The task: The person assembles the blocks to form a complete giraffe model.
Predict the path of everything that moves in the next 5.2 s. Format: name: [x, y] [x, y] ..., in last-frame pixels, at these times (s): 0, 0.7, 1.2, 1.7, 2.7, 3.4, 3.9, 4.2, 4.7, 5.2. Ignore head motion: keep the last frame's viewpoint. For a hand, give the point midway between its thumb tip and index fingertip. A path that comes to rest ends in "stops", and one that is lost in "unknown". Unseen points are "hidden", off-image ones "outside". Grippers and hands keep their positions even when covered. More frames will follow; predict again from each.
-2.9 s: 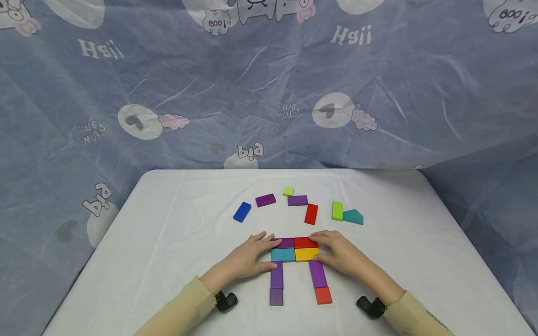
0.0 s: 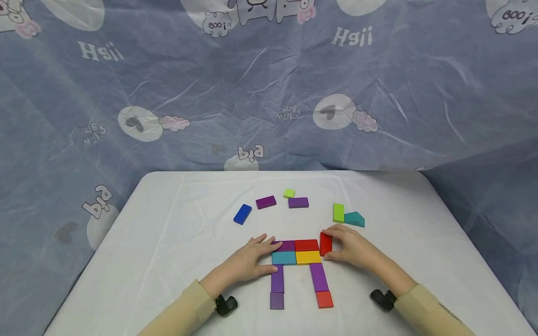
lime green rectangular block: [338, 213] [338, 213] [338, 213] [338, 213] [337, 213] [327, 214] [323, 219] [322, 221] stops
right hand: [329, 246] [328, 246] [328, 246] [328, 246] [346, 214] [334, 214] [331, 219] [330, 220] [331, 223] [329, 229]

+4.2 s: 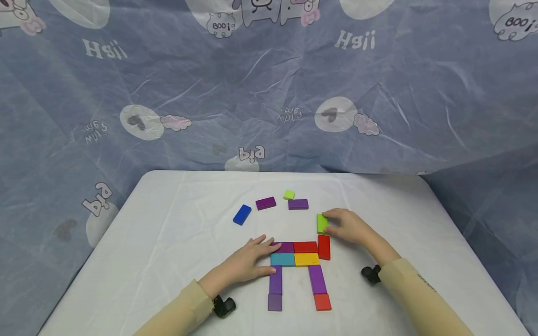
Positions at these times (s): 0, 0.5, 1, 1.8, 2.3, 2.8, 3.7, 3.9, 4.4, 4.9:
violet rectangular block: [298, 204] [298, 204] [298, 204] [298, 204] [298, 204] [298, 204] [298, 205] [303, 202] [323, 200] [322, 204]
right hand: [330, 222] [331, 225] [329, 231] [327, 240] [327, 240] [316, 215] [309, 205] [313, 203] [332, 202] [328, 201]

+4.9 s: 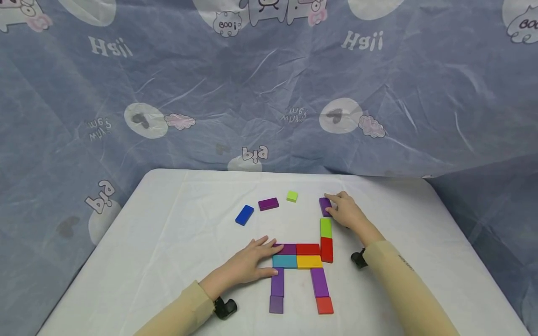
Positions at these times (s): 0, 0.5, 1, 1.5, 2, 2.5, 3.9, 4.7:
right hand: [332, 203] [330, 206] [331, 209] [330, 210] [330, 227] [322, 253] [323, 260] [324, 257]

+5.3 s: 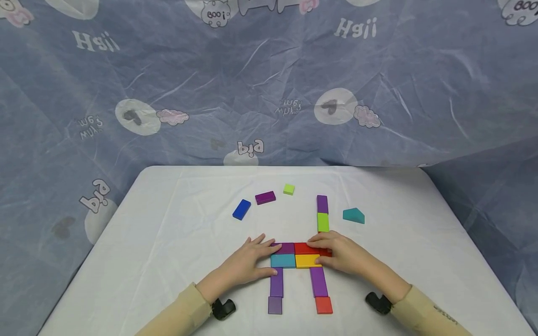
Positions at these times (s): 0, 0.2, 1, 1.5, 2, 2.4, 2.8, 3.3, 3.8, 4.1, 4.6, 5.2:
right hand: [317, 254] [318, 251] [330, 242] [329, 240] [331, 211] [330, 209] [329, 210] [329, 211] [327, 211] [319, 203] [284, 194] [274, 199]

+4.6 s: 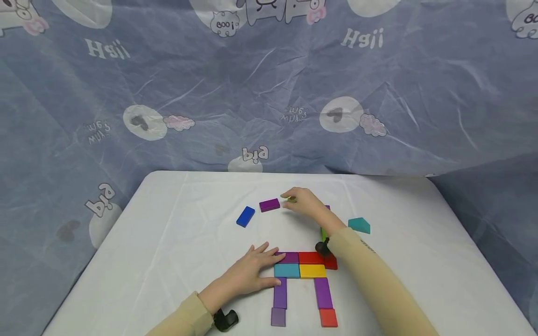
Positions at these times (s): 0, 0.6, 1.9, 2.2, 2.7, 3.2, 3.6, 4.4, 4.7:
dark purple rectangular block: [270, 204] [269, 206] [324, 193] [323, 195] stops
right hand: [289, 201] [279, 205] [334, 193] [331, 191] [329, 194] [328, 195] [328, 195] [307, 189] [298, 194]

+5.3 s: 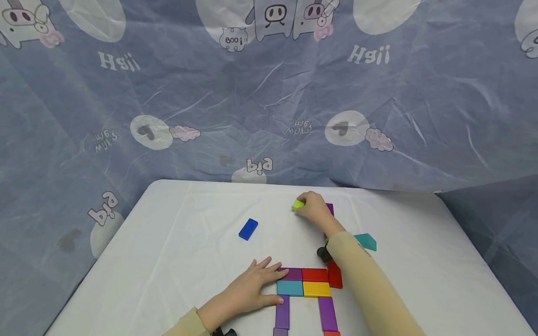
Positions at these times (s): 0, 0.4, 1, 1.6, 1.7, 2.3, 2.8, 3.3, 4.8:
small lime green square block: [298, 204] [321, 190] [334, 199] [331, 200] stops
right hand: [304, 205] [326, 190] [342, 199] [342, 199] [340, 199] [338, 198] [337, 198] [337, 198] [369, 235]

